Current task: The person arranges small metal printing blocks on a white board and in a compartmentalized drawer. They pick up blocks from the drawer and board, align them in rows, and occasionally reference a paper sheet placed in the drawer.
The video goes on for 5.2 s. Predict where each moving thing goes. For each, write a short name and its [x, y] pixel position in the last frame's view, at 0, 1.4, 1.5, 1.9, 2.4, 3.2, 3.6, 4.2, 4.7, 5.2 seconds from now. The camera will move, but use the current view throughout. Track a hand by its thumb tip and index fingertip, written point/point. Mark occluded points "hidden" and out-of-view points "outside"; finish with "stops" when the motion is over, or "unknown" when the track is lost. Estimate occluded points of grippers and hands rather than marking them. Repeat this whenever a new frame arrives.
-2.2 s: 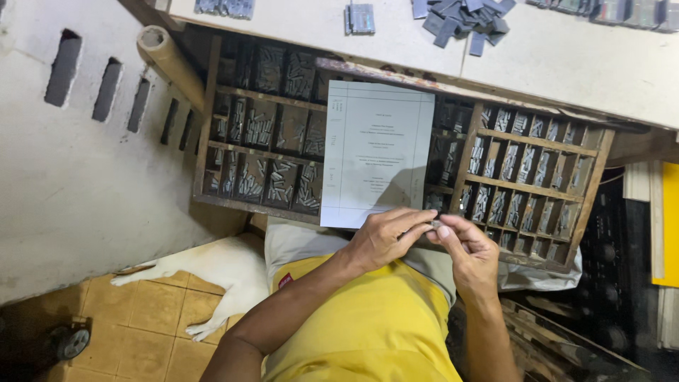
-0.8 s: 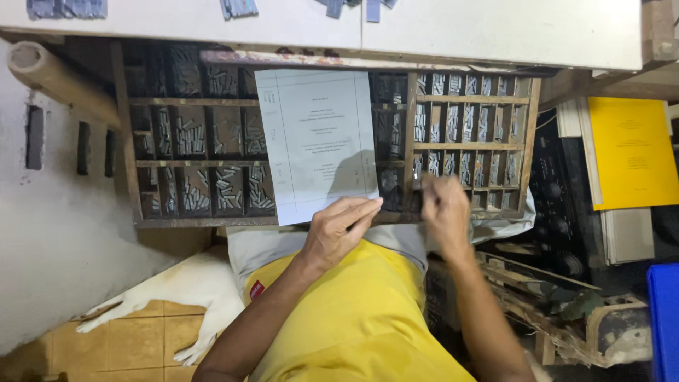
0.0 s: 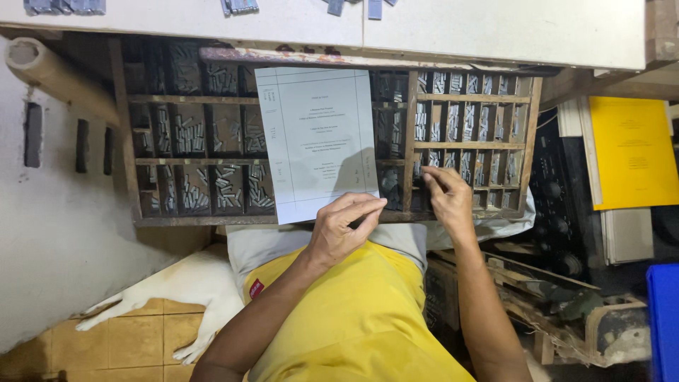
small bunch of metal type: [383, 204] [418, 209] [408, 216] [381, 216] [382, 221] [371, 211] [372, 209] [379, 208] [391, 213] [394, 214]
single metal type piece: hidden hidden hidden hidden hidden hidden [513, 147] [409, 199] [399, 210] hidden
left hand: [378, 209]/[387, 202] [407, 217]/[422, 208] [392, 221]/[407, 214] [381, 222]/[384, 212] [380, 222]/[384, 214] [372, 216]/[376, 200] [371, 214]/[375, 206] [379, 211]/[385, 197] [388, 215]/[393, 197] [394, 216]/[392, 193]
right hand: [427, 178]/[424, 170] [454, 185]/[453, 174] [501, 153]/[502, 135] [521, 126]/[528, 126] [522, 124]/[526, 125] [517, 143]/[522, 129] [517, 142]/[517, 139] [415, 202]/[418, 189] [402, 211]/[401, 211] [408, 216]/[400, 212]

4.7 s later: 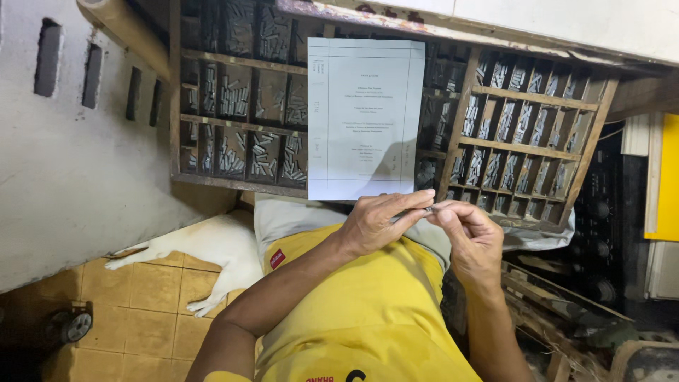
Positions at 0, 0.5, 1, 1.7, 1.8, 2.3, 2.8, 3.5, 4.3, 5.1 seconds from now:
small bunch of metal type: [429, 209] [431, 210] [432, 212] [430, 206] [425, 214] [402, 206] outside outside hidden outside
left hand: [424, 210]/[434, 193] [431, 213]/[434, 189] [430, 215]/[436, 192] [420, 211]/[432, 195] [416, 216]/[427, 203] [386, 210]/[401, 197] [353, 154]/[330, 121] [321, 34]/outside [315, 37]/outside [332, 34]/outside
right hand: [439, 208]/[438, 209] [444, 215]/[436, 209] [444, 220]/[437, 211] [429, 215]/[426, 207] [423, 220]/[421, 211] [404, 208]/[400, 201] [398, 27]/[400, 22] outside outside outside

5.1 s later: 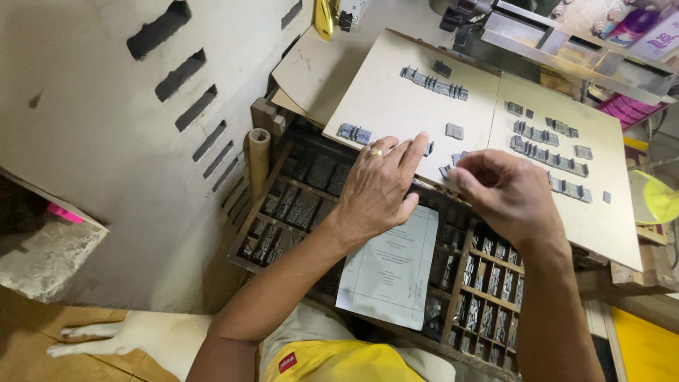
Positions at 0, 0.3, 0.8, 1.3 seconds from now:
left hand: [414, 193]/[423, 134] [412, 194]/[427, 137] [412, 195]/[427, 139] [420, 196]/[432, 145]

